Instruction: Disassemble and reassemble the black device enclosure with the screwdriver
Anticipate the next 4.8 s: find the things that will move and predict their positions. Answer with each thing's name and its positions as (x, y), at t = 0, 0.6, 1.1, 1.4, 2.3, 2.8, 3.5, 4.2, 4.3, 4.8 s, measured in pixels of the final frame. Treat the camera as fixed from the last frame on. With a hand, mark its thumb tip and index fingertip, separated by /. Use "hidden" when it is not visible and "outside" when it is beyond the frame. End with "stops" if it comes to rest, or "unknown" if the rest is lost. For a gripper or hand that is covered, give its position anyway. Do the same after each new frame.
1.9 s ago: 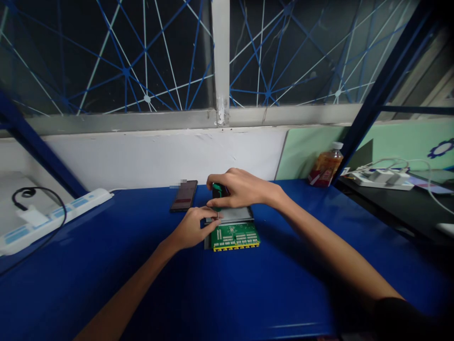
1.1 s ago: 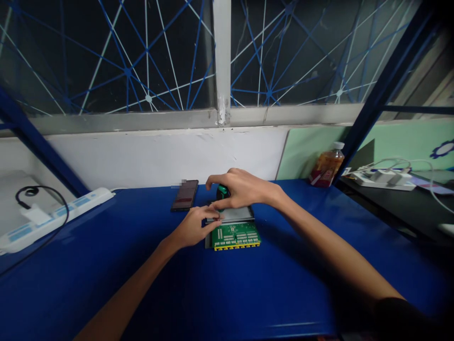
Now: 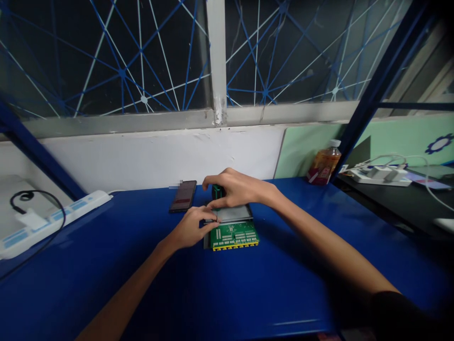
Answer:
green and black screwdriver: (217, 193) (219, 191) (263, 172) (297, 179) (272, 205) (269, 207) stops
green circuit board with yellow ports: (235, 235) (235, 235) (235, 235) (235, 235) (235, 235) (235, 235) (235, 235) (235, 235) (235, 235) (232, 213)
left hand: (219, 223)/(223, 225) (218, 223)/(222, 222) (232, 220)/(235, 221) (262, 219)/(267, 221) (215, 224)/(218, 221) (216, 234)/(215, 223) (219, 259)/(223, 224) (218, 252)/(217, 229) (217, 249)/(213, 231) (213, 226)/(211, 214)
right hand: (212, 207)/(206, 194) (214, 201)/(207, 187) (254, 173)/(253, 154) (290, 176)/(293, 167) (274, 211)/(270, 202) (270, 208)/(270, 199) (254, 253)/(252, 224) (254, 251)/(250, 222) (254, 250)/(251, 224) (254, 224)/(253, 201)

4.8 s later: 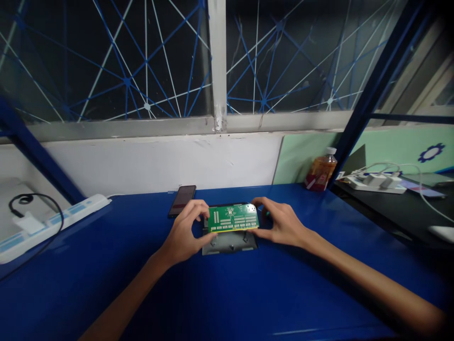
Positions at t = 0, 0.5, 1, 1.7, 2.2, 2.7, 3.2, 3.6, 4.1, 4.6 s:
green circuit board with yellow ports: (232, 218) (233, 213) (232, 213) (228, 213) (228, 218) (228, 219) (230, 223) (228, 232) (228, 222) (231, 222)
left hand: (212, 231)/(210, 219) (209, 223)/(212, 224) (209, 223)/(215, 219) (208, 217)/(210, 213) (208, 214)/(209, 212) (210, 214)/(211, 221) (210, 215)/(207, 235) (212, 218)/(212, 231) (208, 211)/(212, 216) (212, 217)/(213, 224)
right hand: (253, 230)/(253, 206) (253, 227)/(255, 202) (251, 226)/(253, 201) (253, 215)/(249, 218) (253, 221)/(251, 230) (254, 221)/(257, 234) (257, 219)/(266, 238) (256, 247)/(261, 255) (256, 236)/(258, 238) (258, 217)/(260, 230)

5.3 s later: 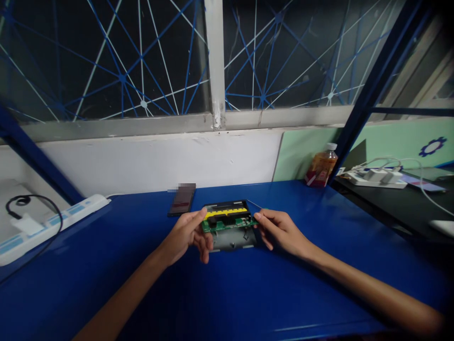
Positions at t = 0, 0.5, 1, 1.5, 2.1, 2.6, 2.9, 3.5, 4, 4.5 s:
green and black screwdriver: (255, 205) (255, 205) (255, 205) (255, 205) (255, 205) (255, 205) (255, 205) (255, 205) (255, 205) (268, 212)
green circuit board with yellow ports: (228, 221) (228, 219) (228, 217) (229, 215) (234, 219) (233, 228) (234, 228) (232, 240) stops
left hand: (206, 211)/(213, 226) (207, 209)/(213, 223) (204, 208)/(214, 221) (205, 211)/(215, 217) (214, 226)/(220, 216) (213, 246)/(219, 218) (216, 245)/(221, 217) (217, 257)/(222, 231) (217, 255)/(221, 232) (216, 253)/(221, 233)
right hand: (257, 217)/(262, 232) (257, 217)/(258, 229) (257, 219)/(256, 225) (258, 220)/(252, 220) (255, 223)/(251, 215) (256, 235)/(250, 207) (255, 239)/(249, 208) (251, 252)/(246, 223) (252, 252)/(245, 222) (267, 221)/(268, 202)

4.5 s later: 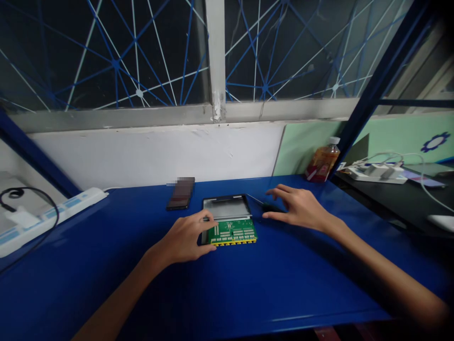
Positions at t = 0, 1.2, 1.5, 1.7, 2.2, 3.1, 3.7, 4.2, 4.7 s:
green and black screwdriver: (268, 207) (289, 182) (282, 188) (280, 190) (282, 189) (273, 188) (272, 193) (271, 197) (269, 199)
green circuit board with yellow ports: (233, 232) (242, 232) stops
left hand: (215, 247)/(220, 226) (205, 220)/(210, 220) (205, 220)/(210, 219) (206, 221)/(210, 219) (207, 219)/(210, 224) (241, 226)/(239, 219) (241, 225)/(239, 227) (242, 228)/(237, 231) (240, 228)/(235, 232)
right hand: (267, 215)/(268, 197) (293, 175)/(294, 178) (285, 181)/(284, 185) (283, 183)/(283, 187) (286, 181)/(286, 185) (280, 178)/(277, 183) (278, 186)/(277, 190) (276, 193)/(275, 194) (275, 197)/(272, 196)

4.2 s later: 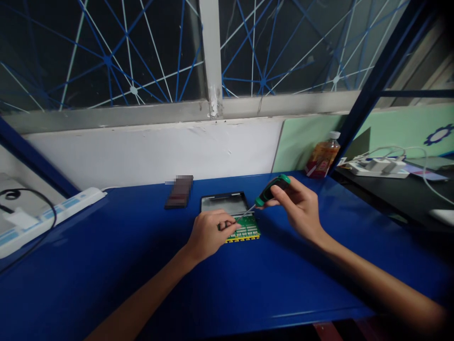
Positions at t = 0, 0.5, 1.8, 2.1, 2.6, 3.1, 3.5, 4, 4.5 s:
green and black screwdriver: (267, 194) (266, 197) (252, 197) (249, 200) (248, 202) (243, 200) (238, 197) (238, 200) (239, 202)
right hand: (273, 190)/(272, 191) (272, 195)/(270, 193) (249, 200)/(251, 201) (247, 204)/(251, 203) (245, 208)/(248, 204) (235, 212)/(224, 189) (238, 209)/(223, 193) (241, 214)/(217, 192) (227, 217)/(220, 195)

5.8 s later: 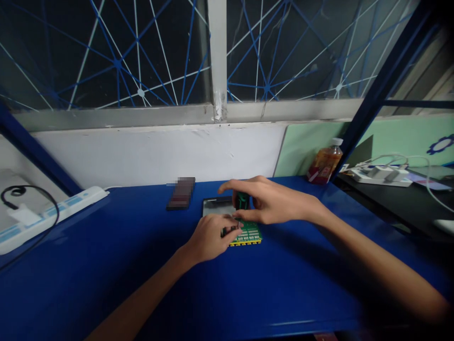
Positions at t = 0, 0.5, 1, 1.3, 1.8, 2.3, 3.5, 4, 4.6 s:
right hand: (242, 212)/(221, 195) (243, 214)/(228, 193) (243, 209)/(233, 200) (239, 212)/(237, 200) (246, 211)/(234, 198) (246, 212)/(230, 196) (236, 217)/(227, 198) (245, 212)/(229, 203) (237, 215)/(224, 195)

